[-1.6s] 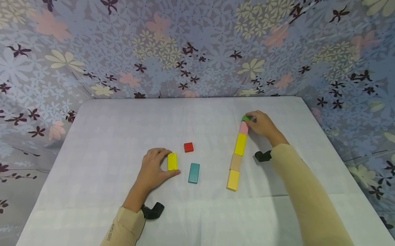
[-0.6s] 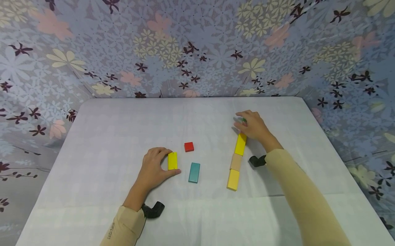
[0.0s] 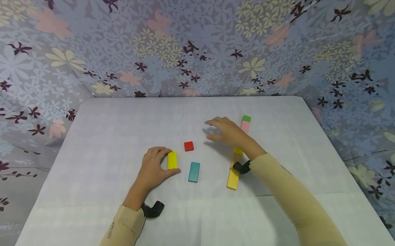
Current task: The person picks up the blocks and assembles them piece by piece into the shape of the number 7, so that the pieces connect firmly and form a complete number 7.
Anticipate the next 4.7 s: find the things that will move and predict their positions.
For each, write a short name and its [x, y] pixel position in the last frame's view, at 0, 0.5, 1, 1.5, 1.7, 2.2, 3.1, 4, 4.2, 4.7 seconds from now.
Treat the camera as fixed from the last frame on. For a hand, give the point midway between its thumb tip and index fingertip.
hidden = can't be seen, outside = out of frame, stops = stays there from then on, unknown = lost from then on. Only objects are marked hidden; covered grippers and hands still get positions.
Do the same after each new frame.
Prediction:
small red block: [189, 146] [189, 146] [197, 138] [227, 119] [232, 118] [236, 117] stops
teal rectangular block: [194, 172] [194, 172] [194, 172] [194, 172] [194, 172] [194, 172] [194, 172] [194, 172] [194, 171] [202, 150]
right hand: [211, 131] [194, 147] [203, 139] [232, 121] [237, 119] [240, 116] [232, 118] [197, 173] [198, 171] [207, 150]

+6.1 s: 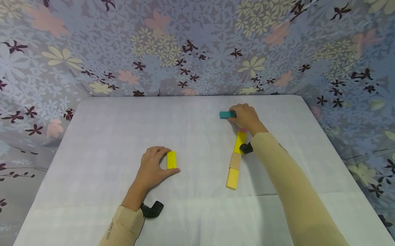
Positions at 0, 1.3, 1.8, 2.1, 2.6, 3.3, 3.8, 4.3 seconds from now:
yellow rectangular block: [172, 160] [172, 160] [172, 160] [172, 160] [172, 160] [174, 157] [190, 132] [206, 119]
right hand: [234, 116] [239, 116] [242, 127] unknown

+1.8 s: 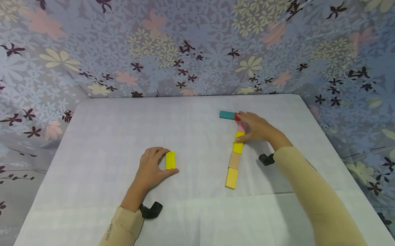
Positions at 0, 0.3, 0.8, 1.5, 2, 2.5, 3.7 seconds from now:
yellow rectangular block: [170, 161] [170, 161] [170, 161] [172, 157] [189, 132] [205, 119] [214, 114]
left hand: [179, 160] [179, 161] [178, 158] [181, 156] [196, 134] [211, 121] [219, 115]

